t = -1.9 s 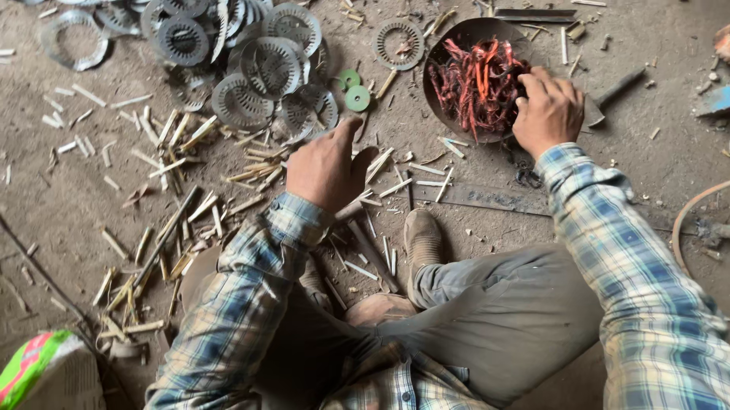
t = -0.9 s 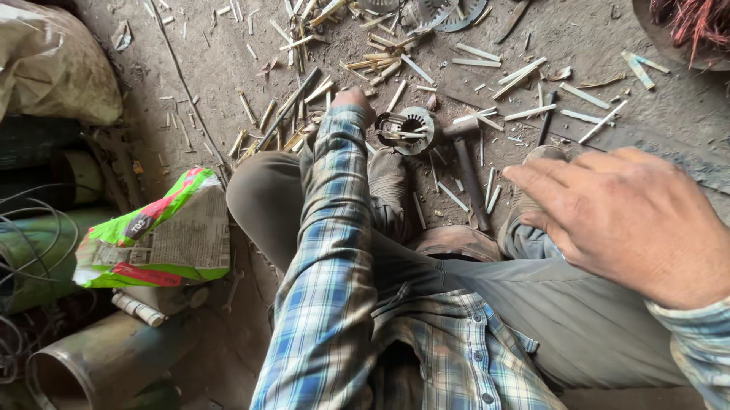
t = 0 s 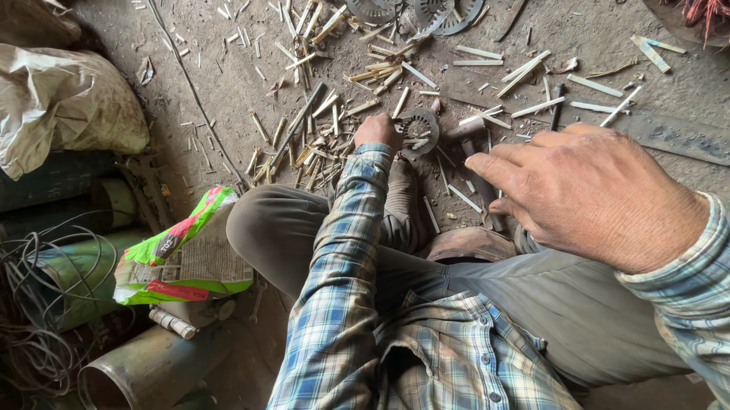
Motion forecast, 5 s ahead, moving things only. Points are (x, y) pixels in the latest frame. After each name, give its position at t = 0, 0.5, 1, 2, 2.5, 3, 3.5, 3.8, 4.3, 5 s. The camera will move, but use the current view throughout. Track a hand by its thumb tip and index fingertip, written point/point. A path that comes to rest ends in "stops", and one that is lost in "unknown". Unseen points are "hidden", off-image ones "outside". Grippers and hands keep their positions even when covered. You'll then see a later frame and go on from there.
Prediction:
bent bundle of copper wire: (401, 129) (393, 120) (399, 121) (391, 115) (384, 135) (411, 142) (397, 110) (298, 116) (376, 204) outside
long white insulation sleeve: hidden hidden hidden hidden hidden hidden (381, 80) (395, 65) outside outside
left hand: (393, 127)/(388, 131) (379, 95)/(383, 86) (386, 108)/(381, 116) (394, 108)/(391, 114) (400, 126)/(395, 112) (408, 120)/(399, 133) (380, 75)/(396, 91) (324, 20)/(350, 40) (380, 54)/(406, 104) outside
right hand: (501, 214)/(480, 159) (498, 210)/(482, 152) (502, 213)/(483, 155) (509, 196)/(485, 140) (508, 179)/(488, 121) (500, 187)/(480, 136) (489, 224)/(473, 168) (487, 183)/(482, 120) (499, 174)/(478, 179) (544, 24)/(558, 30)

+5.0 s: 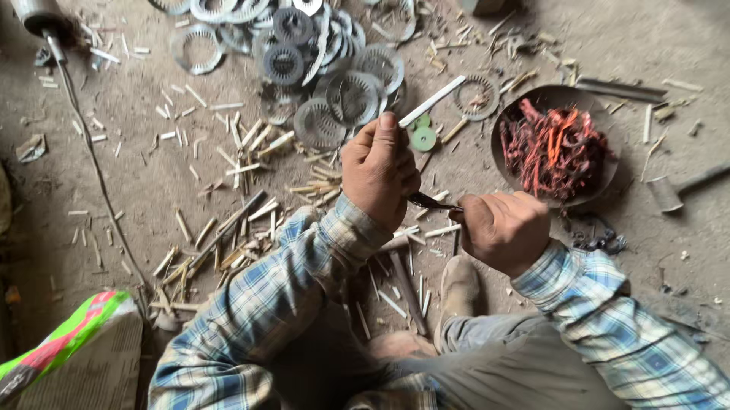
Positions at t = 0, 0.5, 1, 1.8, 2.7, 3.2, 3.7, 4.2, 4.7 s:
bent bundle of copper wire: (429, 202) (428, 266) (428, 213) (479, 249) (483, 250) (436, 225) (493, 160) (529, 172) (568, 157)
long white insulation sleeve: (432, 101) (520, 213) (448, 111) (518, 202) (512, 236) (420, 147) (465, 131) (482, 155) (513, 110)
short whitish insulation sleeve: hidden hidden hidden hidden hidden hidden hidden (490, 215) (503, 224)
left hand: (388, 112)/(398, 143) (441, 187)/(436, 224) (411, 117)/(423, 148) (465, 249)/(463, 249) (468, 274)/(474, 275) (397, 147)/(431, 160) (486, 217)/(485, 205) (490, 228)/(504, 195) (492, 193)/(488, 187)
right hand: (469, 205)/(477, 210) (463, 270)/(438, 293) (442, 223)/(448, 226) (469, 240)/(455, 244) (488, 217)/(485, 221) (461, 247)/(454, 221) (486, 225)/(480, 216) (532, 172)/(515, 154) (567, 164)/(550, 152)

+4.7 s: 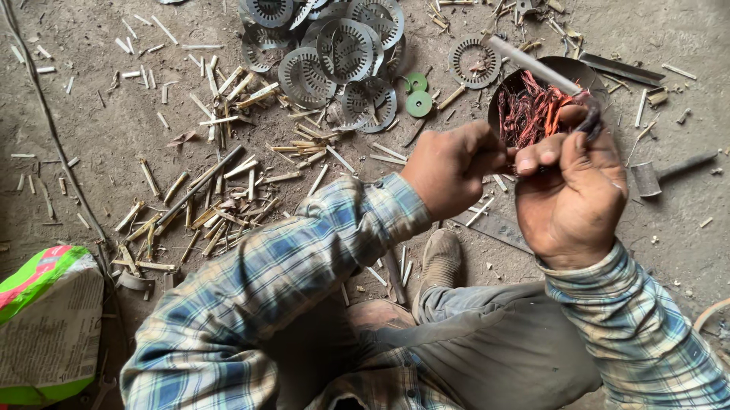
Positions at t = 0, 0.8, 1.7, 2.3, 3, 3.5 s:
bent bundle of copper wire: (584, 123) (602, 159) (604, 125) (627, 159) (604, 135) (573, 131)
long white insulation sleeve: (533, 65) (518, 134) (525, 100) (527, 133) (517, 121) (492, 120)
short whitish insulation sleeve: (504, 192) (528, 209) (521, 166) (468, 104) hidden hidden
left hand: (496, 160)/(492, 153) (508, 225)/(515, 206) (512, 168)/(513, 161) (464, 64)/(473, 77) (435, 78)/(441, 89) (494, 179)/(502, 163)
right hand: (583, 130)/(566, 116) (643, 173)/(580, 185) (638, 149)/(575, 172) (649, 194)/(592, 185) (653, 148)/(585, 168) (607, 133)/(553, 158)

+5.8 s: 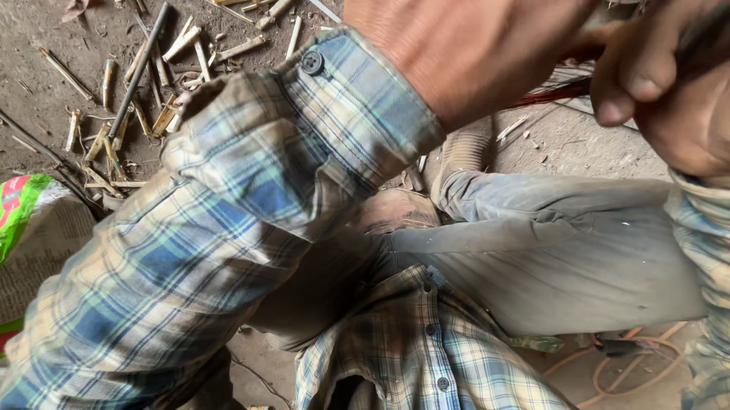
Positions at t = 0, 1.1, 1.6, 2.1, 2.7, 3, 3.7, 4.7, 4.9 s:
bent bundle of copper wire: (570, 84) (636, 312) (575, 113) (610, 99) (568, 171) (588, 107) (601, 108) (586, 180) (629, 80)
long white insulation sleeve: hidden (610, 300) (587, 11) (577, 122) (570, 155) (551, 98) (553, 152) outside hidden
left hand: (575, 23)/(555, 1) (573, 302)/(523, 312) (534, 17)/outside (544, 138)/(505, 150) (542, 158)/(512, 177) (543, 117)/(578, 65) (528, 173)/(544, 141) outside outside
right hand: (664, 6)/(615, 34) (590, 235)/(574, 211) (651, 8)/(612, 66) (603, 160)/(621, 110) (644, 179)/(588, 149) (592, 124)/(580, 108) (567, 187)/(593, 144) (585, 197)/(611, 176) (657, 95)/(652, 80)

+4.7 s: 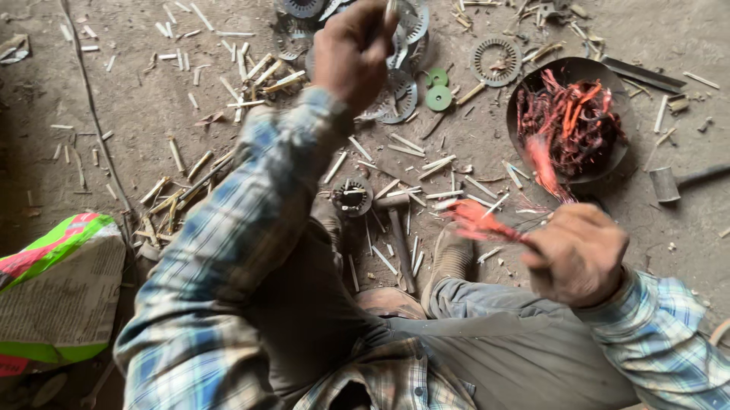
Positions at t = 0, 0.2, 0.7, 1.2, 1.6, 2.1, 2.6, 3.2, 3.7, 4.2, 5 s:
bent bundle of copper wire: (519, 236) (540, 195) (531, 185) (530, 198) (540, 185) (514, 193) (512, 165) (455, 191) (439, 284) (448, 206) (441, 222)
left hand: (401, 15)/(407, 10) (444, 129)/(438, 65) (465, 190)/(472, 184) (446, 173)/(453, 172) (444, 106)/(422, 112) (500, 240)/(528, 108) (474, 165)/(495, 119) (430, 178)/(417, 171) (429, 297)/(438, 289) (420, 191)/(411, 187) (415, 210)/(400, 210)
right hand: (519, 245)/(532, 235) (553, 201)/(553, 198) (546, 194)/(548, 184) (547, 198)/(543, 194) (571, 156)/(553, 186) (524, 145)/(514, 153) (539, 134)/(523, 140) (446, 208)/(456, 185) (472, 292)/(475, 278) (448, 242)/(452, 181) (472, 223)/(443, 212)

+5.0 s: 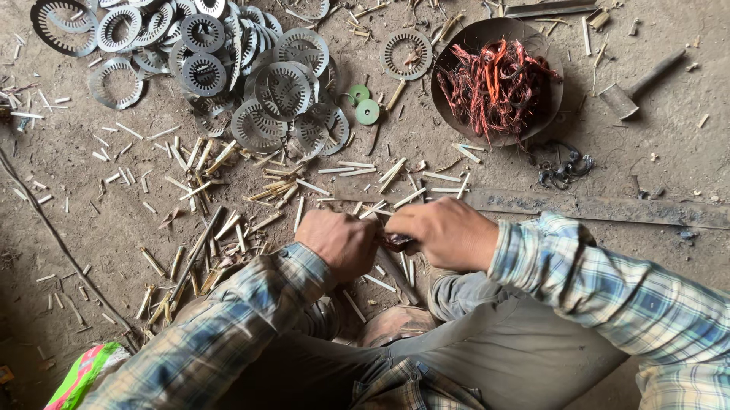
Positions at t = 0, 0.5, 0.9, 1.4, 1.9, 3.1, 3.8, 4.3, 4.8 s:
bent bundle of copper wire: (395, 239) (422, 335) (378, 224) (395, 230) (381, 229) (507, 114) hidden hidden hidden
left hand: (366, 237)/(354, 241) (425, 370)/(391, 388) (371, 241)/(368, 252) (366, 225)/(351, 234) (383, 242)/(365, 255) (364, 221)/(344, 151) (320, 210)/(308, 178) (286, 222)/(284, 220) (311, 243)/(296, 255)
right hand: (423, 229)/(392, 229) (437, 307)/(429, 292) (414, 247)/(391, 202) (400, 264)/(374, 228) (394, 215)/(399, 212) (485, 126)/(539, 95) (474, 142)/(475, 105) (435, 222)/(413, 176) (439, 226)/(418, 180)

